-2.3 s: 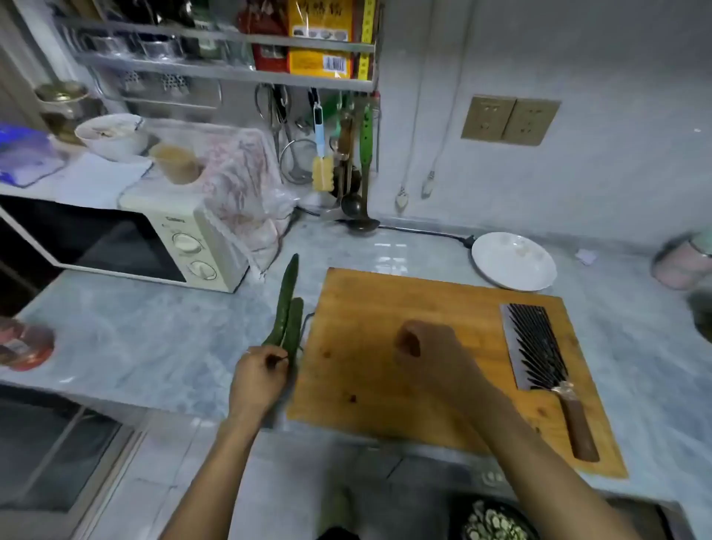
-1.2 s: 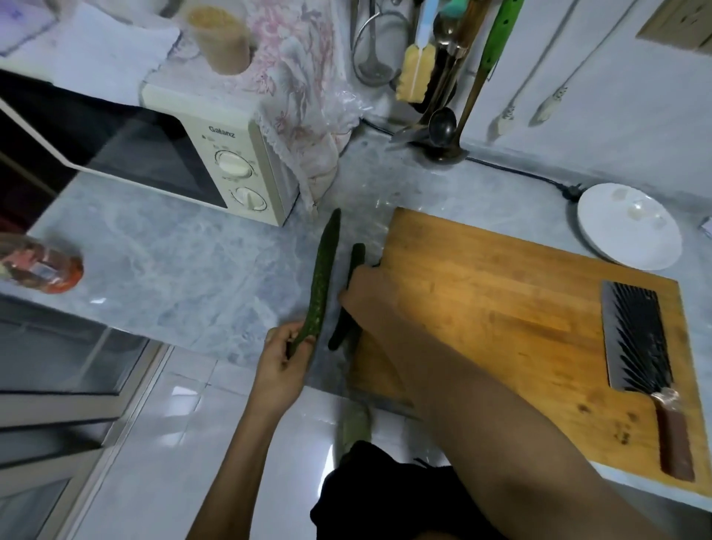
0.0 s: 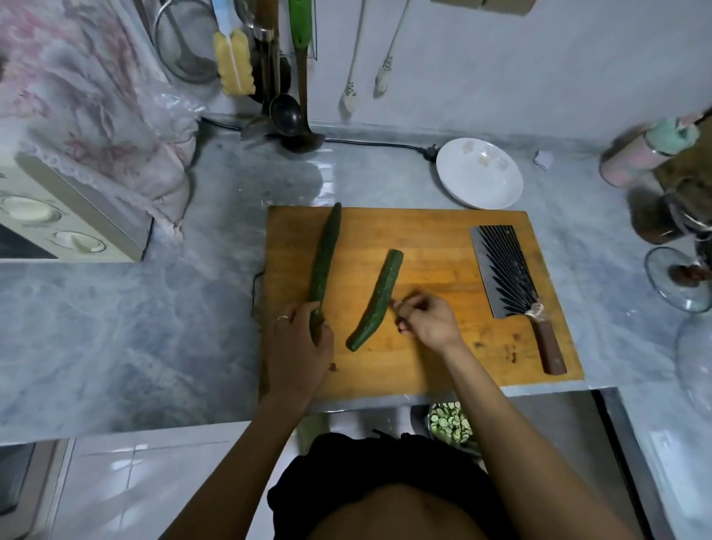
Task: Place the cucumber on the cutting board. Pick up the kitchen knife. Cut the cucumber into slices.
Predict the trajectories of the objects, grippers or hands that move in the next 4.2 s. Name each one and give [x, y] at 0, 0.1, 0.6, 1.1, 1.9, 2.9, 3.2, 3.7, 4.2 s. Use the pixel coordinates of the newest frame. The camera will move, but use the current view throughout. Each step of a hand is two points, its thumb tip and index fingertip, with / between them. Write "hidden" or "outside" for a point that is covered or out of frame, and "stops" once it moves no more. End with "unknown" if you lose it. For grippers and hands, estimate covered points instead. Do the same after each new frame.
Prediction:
long curved cucumber: [323, 267] [325, 267] [325, 284] stops
short cucumber with a cut end: [379, 302] [379, 302] [374, 303] [386, 314] [391, 332] [384, 338] stops
cleaver with striped blade and wooden handle: [515, 289] [515, 289] [512, 290] [505, 290] [470, 276] [466, 297] [467, 305] [465, 306] [450, 295]
left hand: [326, 320]/[316, 303] [345, 318]/[339, 305] [401, 283]/[397, 260] [423, 309]/[424, 289] [425, 323]/[435, 301] stops
right hand: [396, 305]/[406, 310] [416, 309]/[424, 309] [530, 318]/[541, 316] [526, 318]/[534, 325] [508, 304]/[509, 311] [518, 316]/[524, 347] [516, 327]/[532, 359] [509, 326]/[525, 358] [493, 315]/[498, 347]

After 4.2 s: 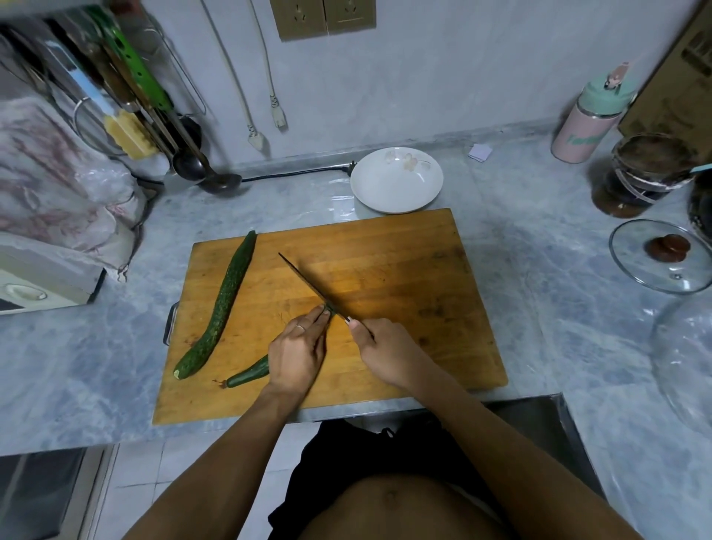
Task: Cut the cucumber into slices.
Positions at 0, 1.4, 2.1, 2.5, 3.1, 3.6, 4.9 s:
right hand: [349, 317]/[362, 350] [357, 328]/[371, 363] [354, 322]/[370, 356] [356, 331]/[373, 366] [346, 320]/[364, 354] [350, 319]/[367, 352] [348, 316]/[358, 351]

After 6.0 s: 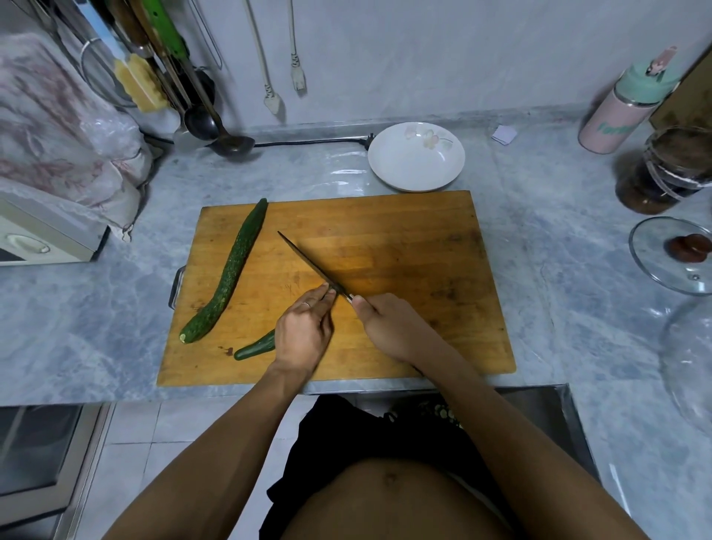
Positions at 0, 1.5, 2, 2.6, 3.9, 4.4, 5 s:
right hand: [354, 293]/[369, 328] [349, 298]/[363, 331] [364, 297]/[376, 331] [360, 303]/[378, 339] [361, 308]/[377, 342] [357, 301]/[370, 338] [368, 289]/[374, 326]

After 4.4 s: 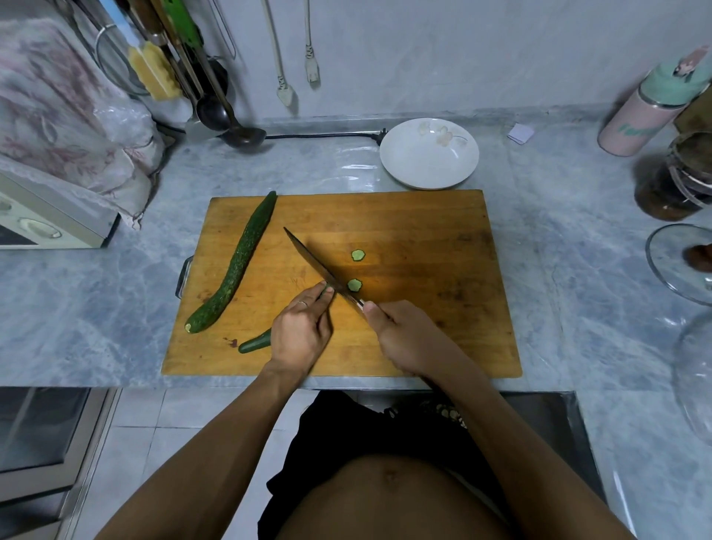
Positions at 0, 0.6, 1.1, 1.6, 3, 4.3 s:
cleaver with striped blade and wooden handle: [337, 284] [351, 276] [340, 285] [339, 286] [331, 291] [357, 285]
left hand: [322, 314]/[331, 295] [321, 316]/[332, 295] [321, 314]/[329, 296] [319, 314]/[329, 295] [320, 315]/[326, 301] [363, 292]/[363, 284]
right hand: [363, 298]/[374, 336] [375, 287]/[379, 324] [365, 302]/[381, 338] [365, 300]/[376, 336] [355, 310]/[368, 342] [376, 314]/[392, 290]

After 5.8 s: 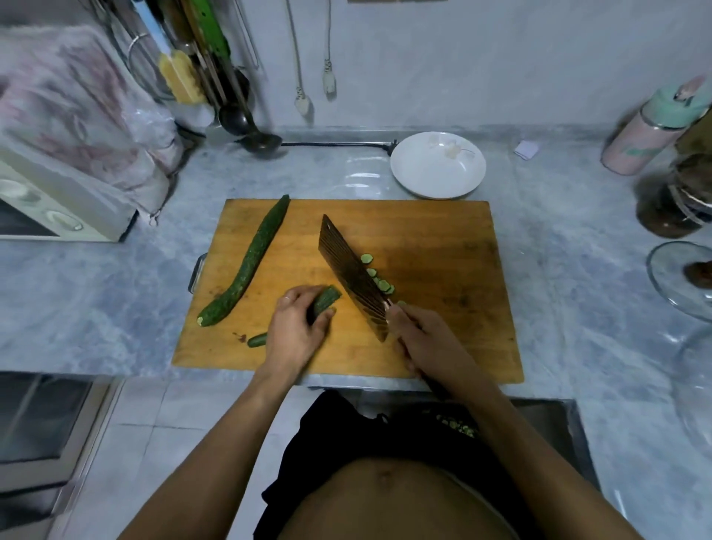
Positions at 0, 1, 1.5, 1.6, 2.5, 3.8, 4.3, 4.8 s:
left hand: [329, 309]/[322, 290] [334, 309]/[338, 292] stops
right hand: [389, 306]/[389, 333] [396, 298]/[400, 329] [382, 313]/[387, 341] [381, 312]/[385, 338] [373, 304]/[368, 327] [372, 305]/[387, 332] [386, 310]/[403, 341] [377, 302]/[394, 330]

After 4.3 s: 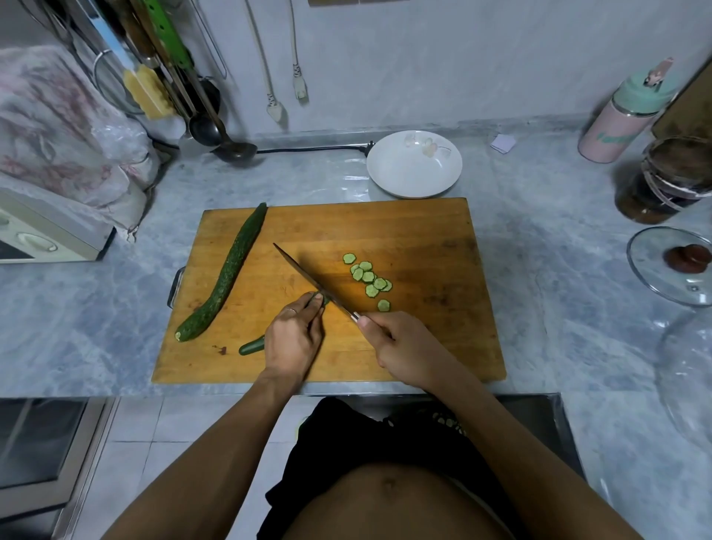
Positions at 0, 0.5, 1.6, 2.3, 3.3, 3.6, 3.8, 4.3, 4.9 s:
cleaver with striped blade and wooden handle: [332, 297] [325, 292] [328, 294] [329, 288] [320, 296] [313, 288] [329, 289] [319, 297] [316, 290]
right hand: [358, 316]/[377, 346] [350, 307]/[368, 335] [357, 309]/[374, 341] [352, 296]/[365, 329] [347, 314]/[370, 341] [338, 304]/[356, 330] [352, 300]/[366, 333] [346, 312]/[364, 342] [335, 306]/[346, 338]

